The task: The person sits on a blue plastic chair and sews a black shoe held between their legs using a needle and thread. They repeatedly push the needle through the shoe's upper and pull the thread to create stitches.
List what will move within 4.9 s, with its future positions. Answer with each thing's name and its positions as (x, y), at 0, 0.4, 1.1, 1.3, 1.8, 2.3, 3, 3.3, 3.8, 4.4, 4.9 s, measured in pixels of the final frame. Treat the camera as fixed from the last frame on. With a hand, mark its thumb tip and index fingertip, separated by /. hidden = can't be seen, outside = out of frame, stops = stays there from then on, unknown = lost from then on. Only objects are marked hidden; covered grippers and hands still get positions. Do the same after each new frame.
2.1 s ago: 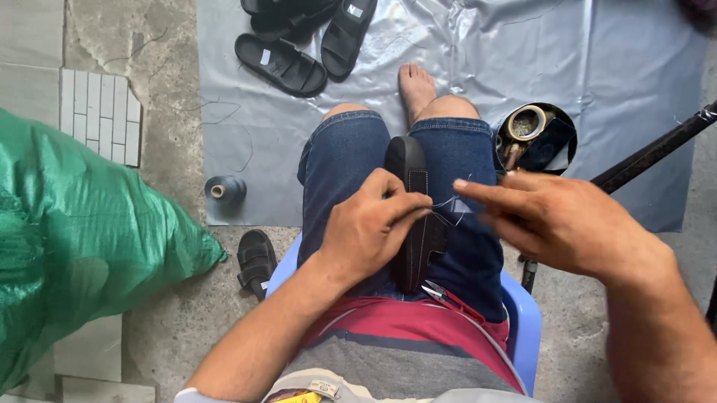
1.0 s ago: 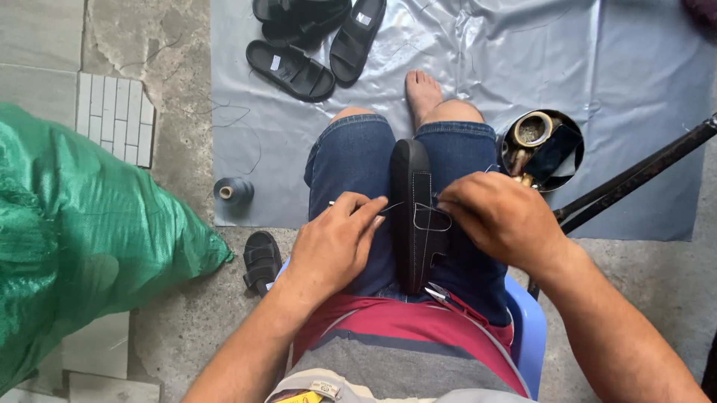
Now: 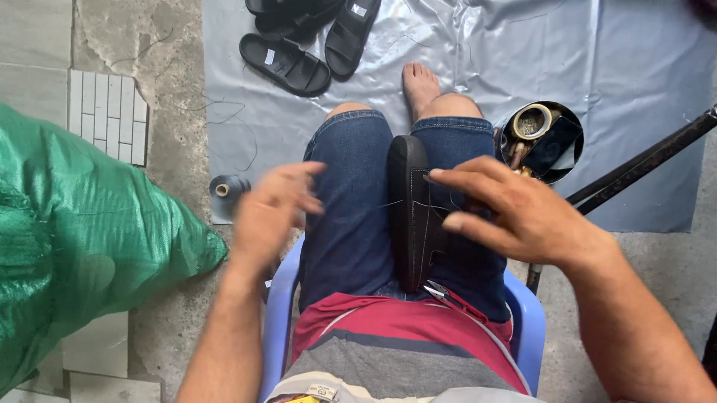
sewing awl needle: (428, 196) (424, 196) (424, 197) (425, 199) (419, 194) (417, 197) (474, 179) (476, 209) (421, 208) (438, 193) (444, 191)
thin pale sewing thread: (414, 204) (414, 200) hidden hidden hidden (387, 212) (436, 199) (448, 197) (416, 205) (419, 212) (412, 195)
left hand: (314, 190)/(319, 197) (403, 220)/(400, 159) (413, 218)/(410, 163) (415, 216)/(410, 164) (415, 217)/(407, 163) (374, 234)/(377, 234) (407, 219)/(419, 178) (426, 209)/(432, 197) (404, 236)/(409, 230) (373, 219)/(381, 199) (398, 243)/(393, 186)
right hand: (450, 226)/(428, 182) (455, 205)/(419, 190) (447, 211)/(423, 192) (446, 206)/(423, 194) (428, 199)/(423, 193) (435, 208)/(419, 196) (510, 206)/(469, 171) (489, 220)/(457, 170) (425, 227)/(432, 220) (439, 197)/(435, 189) (437, 203)/(426, 193)

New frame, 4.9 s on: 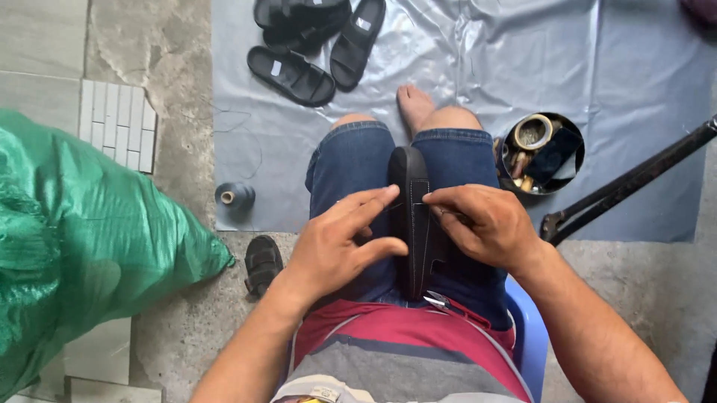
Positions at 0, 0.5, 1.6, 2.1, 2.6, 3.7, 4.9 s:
sewing awl needle: (445, 199) (451, 197) (427, 200) (423, 199) (424, 198) (464, 189) (483, 124)
thin pale sewing thread: (414, 203) (418, 208) hidden hidden (400, 209) (454, 214) (425, 202)
left hand: (400, 249)/(395, 193) (333, 202)/(334, 225) (417, 221)/(414, 171) (416, 219)/(415, 171) (384, 219)/(386, 207) (435, 218)/(435, 184) (377, 264)/(401, 271)
right hand: (438, 210)/(428, 200) (450, 219)/(436, 183) (455, 211)/(428, 195) (442, 201)/(427, 197) (438, 204)/(430, 193) (512, 210)/(470, 178) (461, 156)/(457, 161)

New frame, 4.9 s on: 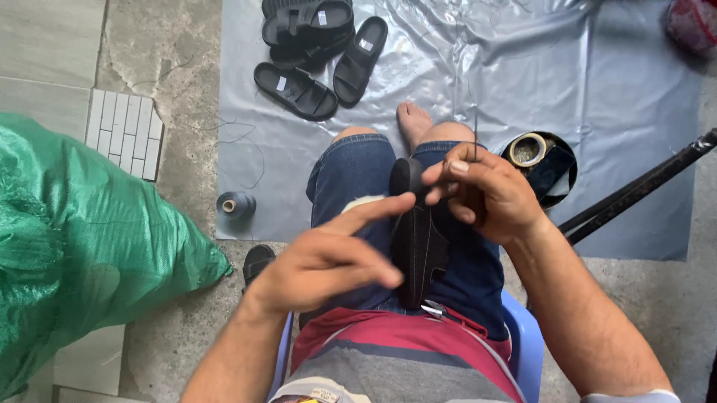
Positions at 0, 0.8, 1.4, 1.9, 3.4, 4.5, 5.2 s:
sewing awl needle: (476, 132) (446, 172) (426, 198) (427, 199) (423, 197) (427, 210) (427, 209)
thin pale sewing thread: (421, 205) (430, 204) (433, 220) hidden (402, 204) (424, 202) (421, 202)
left hand: (375, 262)/(397, 268) (297, 184)/(301, 196) (409, 219)/(410, 167) (419, 217)/(417, 172) (395, 211)/(397, 181) (413, 223)/(415, 215) (389, 221)/(396, 209)
right hand: (456, 162)/(452, 167) (494, 180)/(473, 154) (460, 208)/(425, 192) (455, 207)/(430, 193) (442, 205)/(424, 193) (441, 204)/(437, 200) (444, 222)/(443, 226)

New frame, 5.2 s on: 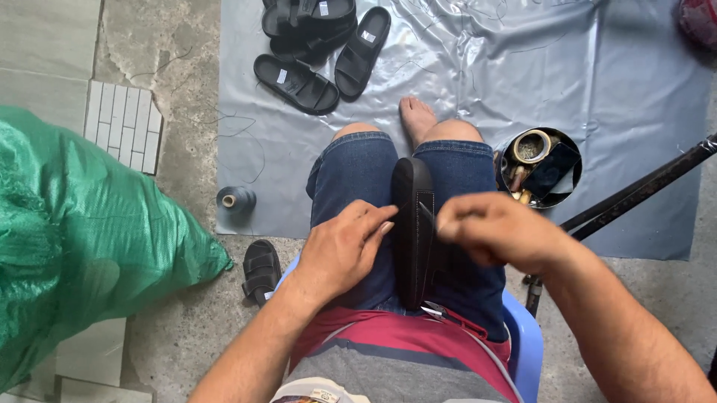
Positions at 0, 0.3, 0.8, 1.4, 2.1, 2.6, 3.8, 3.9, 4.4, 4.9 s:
sewing awl needle: (428, 213) (460, 138) (445, 136) (436, 167) (427, 198) (428, 199) (426, 198) (426, 196) (429, 198) (480, 201)
thin pale sewing thread: (421, 205) (424, 205) (428, 206) (432, 207) (430, 206) hidden (399, 216) (403, 199) (426, 199) (447, 200)
left hand: (389, 224)/(396, 212) (369, 278)/(383, 293) (395, 223)/(405, 195) (293, 187)/(287, 198) (409, 218)/(412, 171) (415, 219)/(417, 177) (377, 244)/(384, 243) (390, 218)/(396, 214) (392, 211)/(429, 177) (428, 201)/(434, 191)
right hand: (445, 226)/(443, 230) (447, 168)/(454, 176) (425, 170)/(428, 182) (512, 189)/(486, 161) (464, 206)/(426, 191) (456, 214)/(430, 193) (448, 210)/(429, 192) (446, 209)/(428, 190) (465, 219)/(434, 189) (463, 221)/(456, 165)

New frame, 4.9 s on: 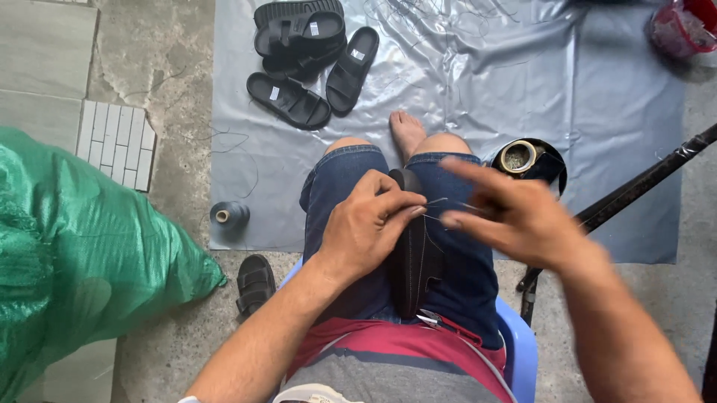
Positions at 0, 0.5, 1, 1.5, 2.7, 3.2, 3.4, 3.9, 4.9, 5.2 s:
sewing awl needle: (467, 207) (421, 217) (453, 138) hidden (419, 202) (416, 199) (415, 199) (415, 200) (469, 200) (445, 201)
thin pale sewing thread: (436, 207) (412, 212) (385, 219) (405, 211) hidden hidden (394, 211) (408, 207) (437, 200) (414, 207)
left hand: (418, 208)/(423, 199) (403, 237)/(409, 229) (359, 257)/(381, 243) (368, 229)/(384, 211) (405, 224)/(405, 181) (409, 221)/(409, 177) (407, 222)/(400, 175) (382, 220)/(394, 217) (421, 203)/(426, 195) (409, 226)/(414, 218)
right hand: (452, 227)/(443, 173) (431, 233)/(436, 226) (431, 168)/(431, 174) (438, 196)/(442, 205) (452, 206)/(418, 195) (440, 198)/(416, 195) (431, 200)/(416, 193) (432, 208)/(415, 197) (455, 221)/(444, 167) (429, 204)/(439, 211)

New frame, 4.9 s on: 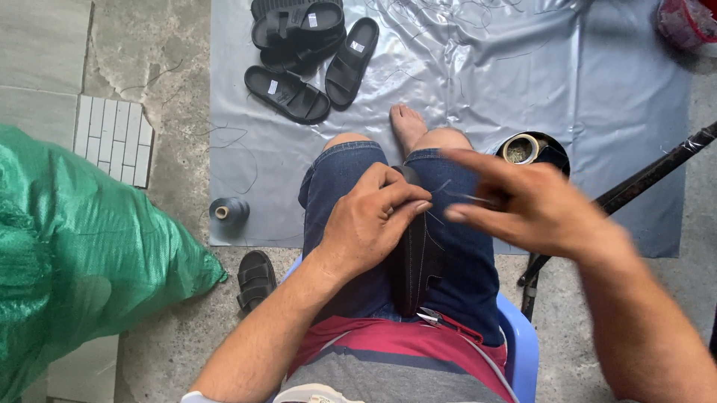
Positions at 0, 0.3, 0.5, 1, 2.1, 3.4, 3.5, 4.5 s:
sewing awl needle: (470, 199) (446, 200) (432, 200) hidden (415, 203) (416, 203) (415, 201) (447, 194)
thin pale sewing thread: (438, 199) (415, 206) (419, 210) hidden (427, 189) (426, 178) (397, 213) (437, 187)
left hand: (422, 203)/(427, 194) (409, 226)/(414, 218) (388, 220)/(396, 193) (378, 251)/(384, 204) (396, 224)/(399, 171) (363, 231)/(370, 223) (379, 247)/(385, 240) (423, 222)/(425, 181)
right hand: (456, 221)/(445, 166) (430, 204)/(440, 210) (430, 222)/(434, 210) (421, 181)/(416, 173) (453, 215)/(416, 200) (435, 209)/(422, 204) (434, 210)/(422, 204) (494, 216)/(454, 188)

